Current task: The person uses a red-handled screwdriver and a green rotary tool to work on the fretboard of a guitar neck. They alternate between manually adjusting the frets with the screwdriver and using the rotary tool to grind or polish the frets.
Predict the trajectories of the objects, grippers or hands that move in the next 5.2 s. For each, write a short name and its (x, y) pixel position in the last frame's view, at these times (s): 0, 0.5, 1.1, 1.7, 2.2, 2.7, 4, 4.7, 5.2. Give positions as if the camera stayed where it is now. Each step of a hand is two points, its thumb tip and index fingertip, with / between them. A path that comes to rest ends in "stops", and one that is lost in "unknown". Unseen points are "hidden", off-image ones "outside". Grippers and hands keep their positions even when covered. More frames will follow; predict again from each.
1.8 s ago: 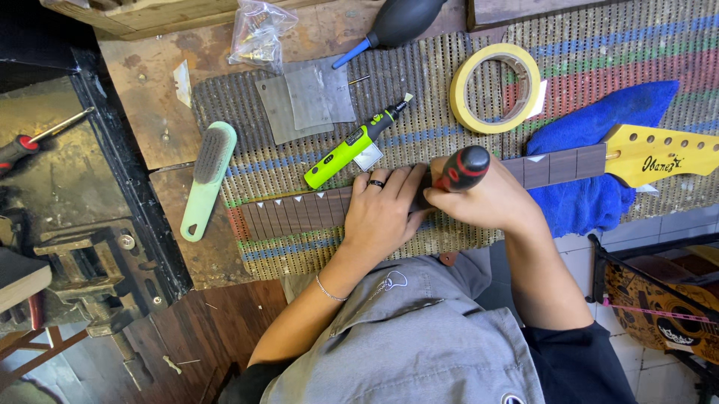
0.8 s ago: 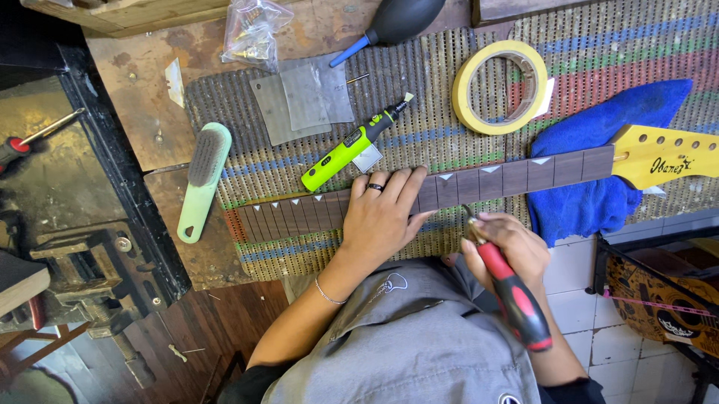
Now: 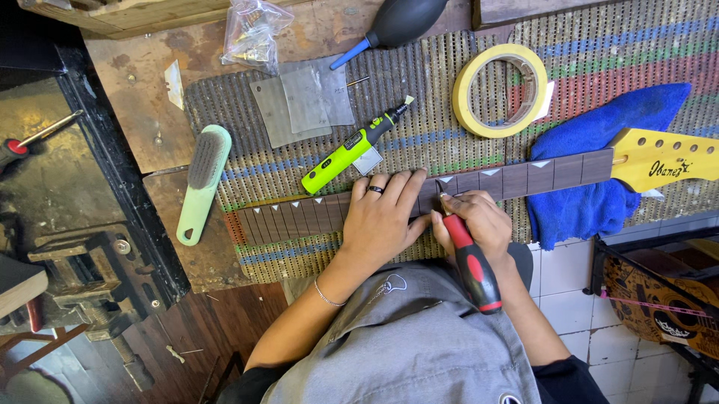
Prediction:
red and black screwdriver with hooked tip: (470, 258) (467, 284) (473, 186) (460, 169) (465, 154) (455, 141) (550, 238) (490, 280) (464, 286)
left hand: (431, 215)/(422, 170) (433, 214)/(421, 172) (429, 217)/(421, 174) (427, 216)/(422, 173) (434, 218)/(423, 173) (432, 219)/(422, 176) (434, 221)/(440, 209) (433, 220)/(435, 195) (435, 216)/(438, 191)
right hand: (434, 213)/(440, 203) (432, 238)/(439, 231) (441, 200)/(441, 207) (431, 194)/(435, 200) (431, 188)/(432, 197) (431, 176)/(435, 183) (478, 215)/(479, 207) (442, 239)/(449, 229) (436, 239)/(439, 232)

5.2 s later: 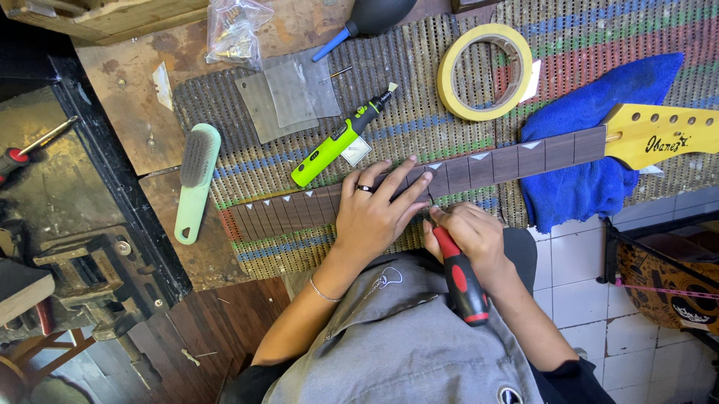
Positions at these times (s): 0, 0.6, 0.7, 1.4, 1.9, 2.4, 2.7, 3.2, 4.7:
red and black screwdriver with hooked tip: (457, 269) (470, 188) (465, 227) (447, 141) (450, 144) (437, 121) (450, 164) (438, 122) (509, 268)
left hand: (426, 202)/(428, 176) (424, 203)/(425, 183) (421, 200)/(427, 179) (423, 201)/(423, 183) (424, 203)/(421, 184) (425, 203)/(419, 185) (424, 203)/(416, 187) (423, 202)/(420, 182) (436, 204)/(432, 199)
right hand: (428, 224)/(431, 217) (428, 195)/(432, 196) (434, 214)/(438, 209) (420, 177)/(423, 184) (419, 179)/(417, 182) (413, 174)/(427, 182) (419, 193)/(428, 184) (415, 167)/(431, 183) (458, 235)/(462, 218)

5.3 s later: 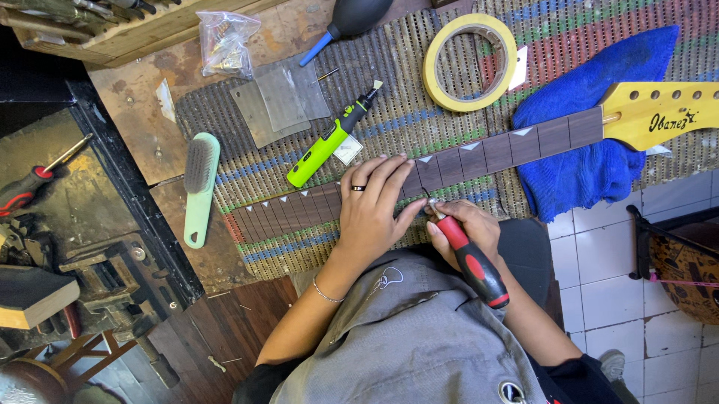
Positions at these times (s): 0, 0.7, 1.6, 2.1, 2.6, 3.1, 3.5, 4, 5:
red and black screwdriver with hooked tip: (470, 259) (466, 237) (500, 248) (459, 241) (448, 236) (461, 260) (449, 143) (498, 211) (450, 234)
left hand: (426, 200)/(411, 162) (422, 192)/(412, 160) (419, 210)/(415, 205) (419, 196)/(402, 157) (414, 196)/(403, 157) (418, 195)/(401, 159) (417, 198)/(400, 160) (418, 220)/(414, 215) (407, 205)/(409, 193)
right hand: (431, 224)/(439, 207) (424, 211)/(431, 198) (445, 230)/(442, 215) (422, 204)/(432, 186) (413, 198)/(423, 182) (425, 221)/(431, 209) (424, 173)/(430, 177) (444, 182)/(444, 168) (413, 195)/(419, 181)

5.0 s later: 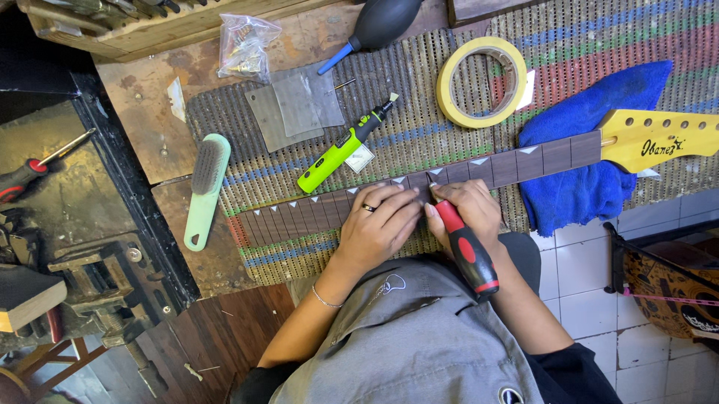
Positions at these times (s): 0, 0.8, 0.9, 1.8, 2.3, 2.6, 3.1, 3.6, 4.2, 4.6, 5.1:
red and black screwdriver with hooked tip: (464, 246) (529, 148) (541, 191) (464, 261) (465, 126) (597, 152) (574, 49) (572, 59) stops
green rotary tool: (343, 147) (343, 147) (343, 147) (343, 147) (343, 147) (343, 147) (350, 144) (329, 135) (340, 140) (426, 163) (494, 187)
left hand: (419, 216)/(422, 204) (427, 211)/(429, 186) (433, 231)/(420, 222) (425, 214)/(416, 175) (427, 210)/(421, 174) (444, 273)/(438, 264) (354, 189)/(334, 159) (301, 174)/(303, 165) (323, 187)/(330, 175) (450, 225)/(438, 181) (473, 257)/(479, 195)
right hand: (427, 206)/(432, 193) (458, 163)/(461, 175) (474, 172)/(467, 177) (429, 219)/(433, 211) (434, 176)/(437, 188) (525, 159)/(527, 174) (571, 82)/(606, 86) (545, 189)/(540, 202) (510, 199)/(515, 211) (526, 204)/(518, 203) (496, 186)/(554, 127)

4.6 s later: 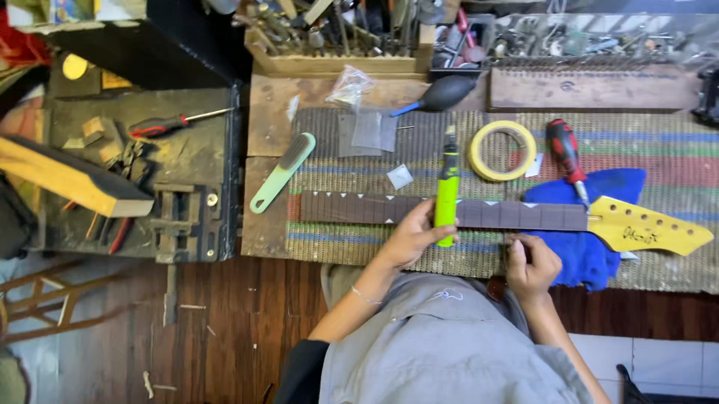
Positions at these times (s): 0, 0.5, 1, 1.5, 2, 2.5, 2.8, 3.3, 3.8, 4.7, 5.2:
green rotary tool: (447, 195) (492, 215) (473, 220) (472, 243) (472, 255) (485, 262) (497, 270) (483, 257) stops
left hand: (455, 232)/(453, 201) (466, 246)/(480, 211) (455, 256)/(460, 222) (462, 281)/(468, 260) (475, 289)/(482, 264) (484, 290)/(488, 272) (448, 217)/(448, 202) (471, 223)/(463, 193) stops
right hand: (516, 241)/(510, 242) (491, 199)/(529, 161) (484, 212)/(493, 167) (462, 211)/(494, 186) (458, 210)/(480, 193) (469, 203)/(481, 194) (471, 223)/(483, 216) (466, 205)/(471, 203) (474, 197)/(472, 197) (464, 204)/(471, 200) (464, 205)/(472, 199)

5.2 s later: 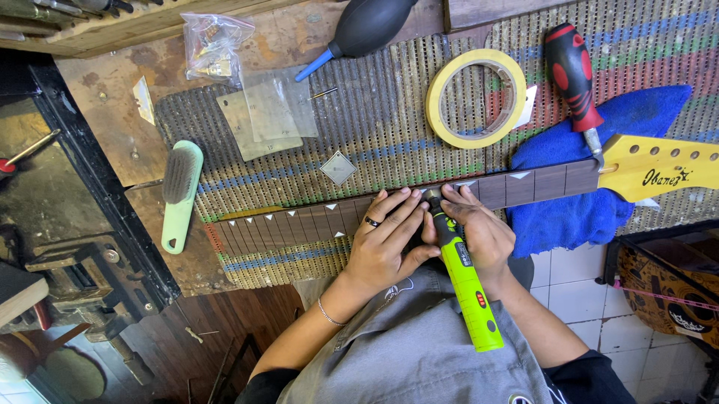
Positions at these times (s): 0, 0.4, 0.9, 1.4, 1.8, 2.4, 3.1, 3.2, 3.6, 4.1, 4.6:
green rotary tool: (464, 273) (464, 274) (471, 297) (473, 300) (474, 302) (467, 275) (467, 273) (467, 272) (465, 270) (466, 274) (467, 276)
left hand: (444, 249)/(429, 204) (443, 250)/(428, 206) (452, 272)/(407, 243) (453, 273)/(405, 246) (450, 276)/(404, 247) (447, 263)/(405, 244) (447, 260)/(405, 245) (447, 260)/(405, 245) (446, 259)/(406, 245) (446, 264)/(402, 245) (447, 265)/(404, 240)
right hand: (429, 220)/(441, 205) (427, 227)/(442, 206) (431, 245)/(440, 230) (430, 254)/(441, 234) (429, 249)/(440, 236) (428, 233)/(443, 207) (425, 223)/(442, 207) (426, 222)/(441, 207) (421, 224)/(441, 206) (421, 236)/(444, 210) (418, 250)/(445, 210)

